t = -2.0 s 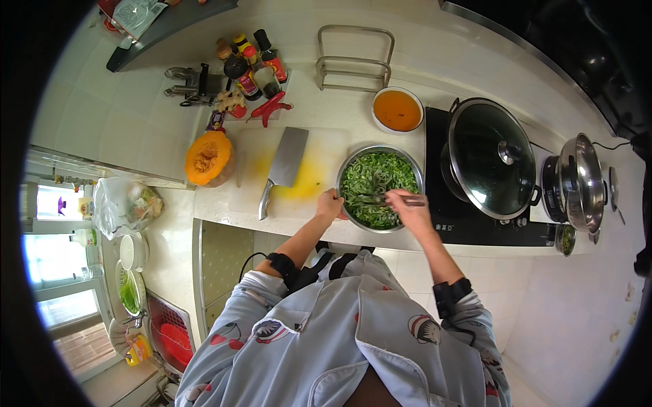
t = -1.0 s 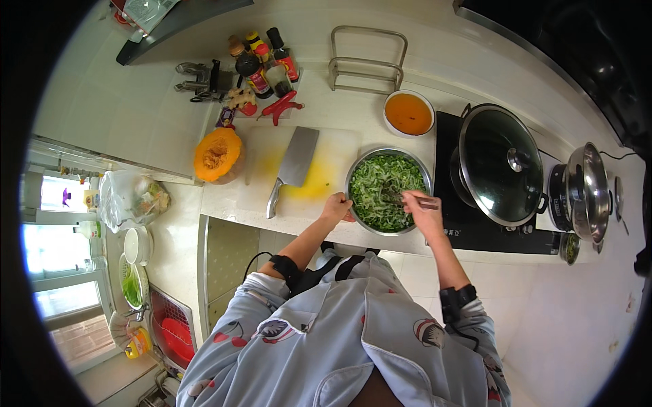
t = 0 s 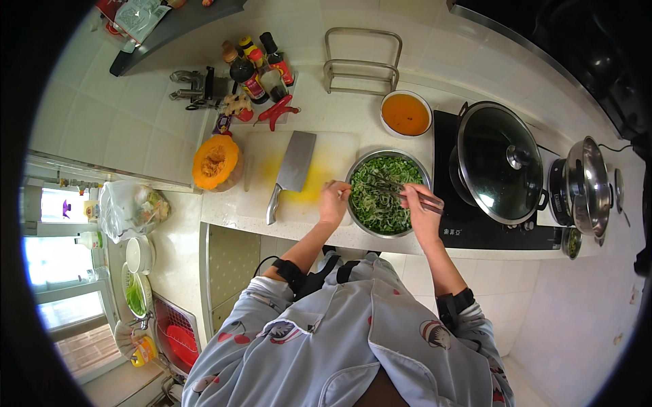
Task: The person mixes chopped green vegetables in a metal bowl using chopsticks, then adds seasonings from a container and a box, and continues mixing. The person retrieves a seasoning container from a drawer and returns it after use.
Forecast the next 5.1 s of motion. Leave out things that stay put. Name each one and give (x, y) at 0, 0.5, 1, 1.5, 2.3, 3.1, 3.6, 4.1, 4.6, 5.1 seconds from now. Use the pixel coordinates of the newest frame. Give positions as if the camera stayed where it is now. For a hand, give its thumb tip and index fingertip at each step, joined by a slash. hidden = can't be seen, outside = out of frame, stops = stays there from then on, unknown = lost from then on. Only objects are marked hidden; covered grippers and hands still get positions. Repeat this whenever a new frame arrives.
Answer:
pair of brown chopsticks: (410, 195) (409, 193) (412, 200) (428, 190) (419, 182) (431, 184) (443, 184) (416, 190) (405, 180) (445, 198)
left hand: (348, 191)/(348, 188) (348, 201)/(345, 202) stops
right hand: (405, 189)/(401, 188) (408, 189)/(405, 191) (403, 193)/(401, 195) (424, 181)/(420, 185) (416, 174)/(411, 177) (424, 175)/(420, 180) (442, 177)/(437, 180) (404, 185)/(401, 187) (399, 176)/(396, 177) (442, 189)/(438, 192)

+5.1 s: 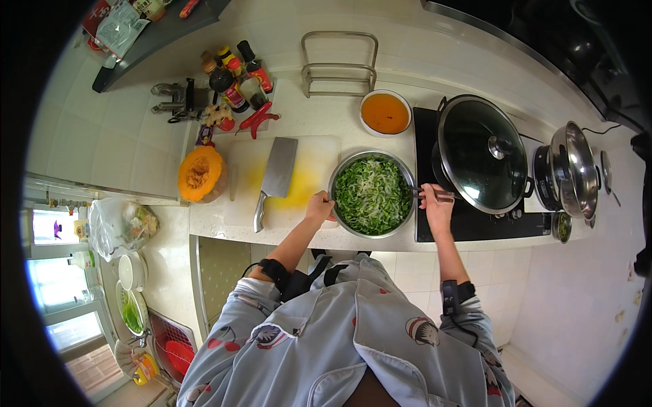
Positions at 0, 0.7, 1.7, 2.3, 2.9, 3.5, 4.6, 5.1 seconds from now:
pair of brown chopsticks: (430, 193) (423, 188) (405, 193) (416, 197) (406, 194) (428, 205) (437, 204) (421, 217)
right hand: (426, 185)/(422, 188) (409, 179)/(405, 182) (399, 189)/(394, 190) (404, 190)/(401, 190) (400, 188)/(398, 190) (425, 196)/(423, 197) (445, 197)/(441, 198) (423, 206)/(417, 212)

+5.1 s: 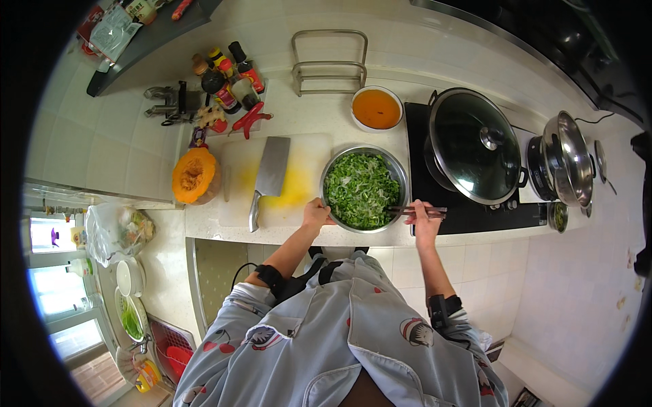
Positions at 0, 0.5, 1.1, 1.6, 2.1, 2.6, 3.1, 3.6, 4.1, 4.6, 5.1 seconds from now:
metal bowl of chopped greens: (364, 189) (365, 188) (351, 185) (327, 192) (298, 187) (295, 190) (287, 186) (296, 193) stops
pair of brown chopsticks: (416, 211) (395, 202) (410, 184) (375, 166) (367, 170) (318, 176) (328, 173) (325, 147) (331, 158) (285, 195) (304, 180)
left hand: (329, 207)/(326, 209) (333, 212)/(336, 208) (322, 216)/(319, 212) (297, 226)/(297, 222) (278, 227)/(280, 222) (274, 223)/(277, 217) (263, 219)/(264, 214) (262, 223)/(263, 217) (258, 223)/(261, 218) (267, 222)/(268, 216) (263, 226)/(265, 219)
right hand: (418, 199)/(412, 205) (393, 194)/(389, 195) (402, 180)/(399, 178) (363, 166)/(359, 167) (363, 160)/(358, 165) (317, 164)/(313, 170) (307, 169)/(308, 172) (309, 148)/(306, 150) (324, 151)/(321, 154) (284, 186)/(282, 188) (297, 176)/(295, 176)

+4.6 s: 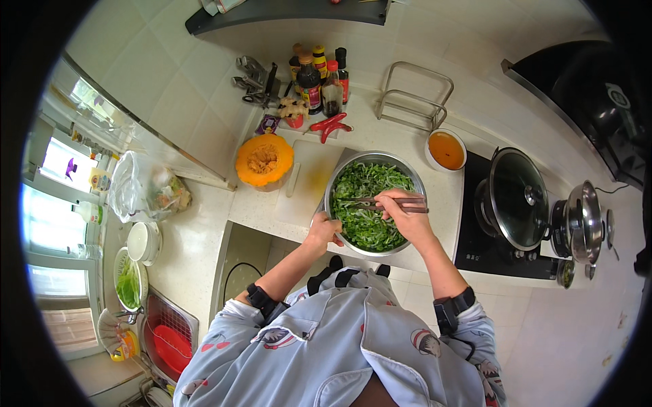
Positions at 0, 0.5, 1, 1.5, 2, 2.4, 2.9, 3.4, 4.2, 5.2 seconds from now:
metal bowl of chopped greens: (375, 202) (371, 205) (367, 203) (360, 200) (374, 203) (374, 204) (379, 205) (378, 206) (375, 203) (372, 199)
pair of brown chopsticks: (387, 203) (404, 195) (399, 201) (433, 202) (426, 201) (427, 197) (408, 206) (410, 207) (414, 207) (429, 205)
left hand: (340, 226)/(339, 221) (334, 229)/(335, 223) (332, 226)/(331, 221) (327, 224)/(326, 221) (342, 229)/(341, 223) (341, 229)/(338, 225) (345, 228)/(344, 223) (344, 228)/(343, 223) (340, 224)/(339, 219) (340, 224)/(337, 218)
right hand: (390, 195)/(384, 197) (400, 190)/(395, 190) (401, 190)/(395, 190) (433, 192)/(426, 197) (426, 191)/(416, 192) (415, 191)/(409, 195) (405, 195)/(400, 199) (401, 198)/(397, 203) (401, 203)/(397, 203) (421, 193)/(414, 198)

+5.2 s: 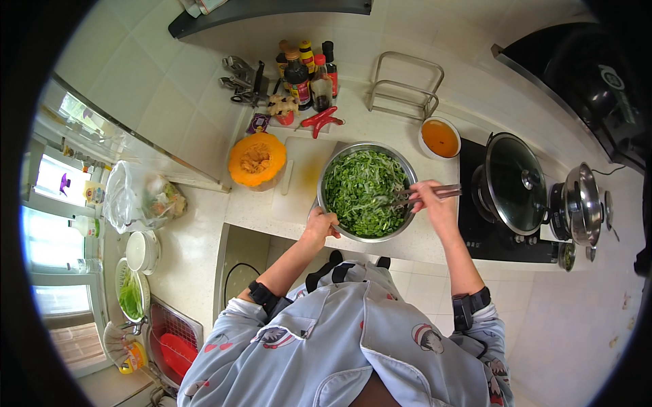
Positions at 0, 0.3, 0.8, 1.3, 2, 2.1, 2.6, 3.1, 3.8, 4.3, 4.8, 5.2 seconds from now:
metal bowl of chopped greens: (368, 191) (370, 191) (371, 201) (369, 200) (363, 190) (362, 187) (362, 188) (366, 186) (369, 191) (357, 179) (373, 191) (372, 193)
pair of brown chopsticks: (426, 194) (402, 202) (423, 187) (427, 175) (418, 194) (426, 187) (417, 191) (406, 204) (398, 192) (426, 195) (419, 188) (410, 187)
right hand: (416, 183)/(410, 188) (394, 193)/(390, 193) (416, 179)/(408, 180) (426, 167)/(423, 172) (418, 182)/(409, 188) (424, 175)/(413, 179) (414, 189)/(409, 191) (395, 203)/(394, 198) (393, 185)/(390, 189) (426, 183)/(421, 189) (416, 180)/(408, 184) (404, 182)/(399, 185)

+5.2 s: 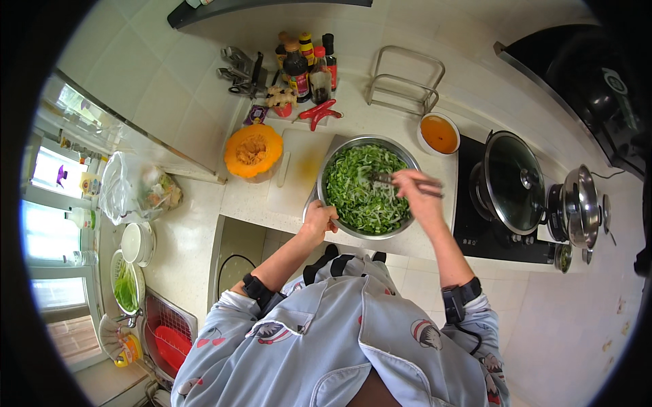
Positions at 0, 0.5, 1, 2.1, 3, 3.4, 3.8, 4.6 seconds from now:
pair of brown chopsticks: (407, 182) (436, 171) (429, 169) (395, 204) (390, 190) (407, 175) (404, 174) (392, 171)
right hand: (402, 177)/(397, 180) (441, 159)/(431, 161) (431, 160)/(426, 165) (386, 197)/(385, 194) (387, 181)/(383, 188) (409, 163)/(400, 172) (395, 161)/(391, 170) (387, 162)/(384, 172)

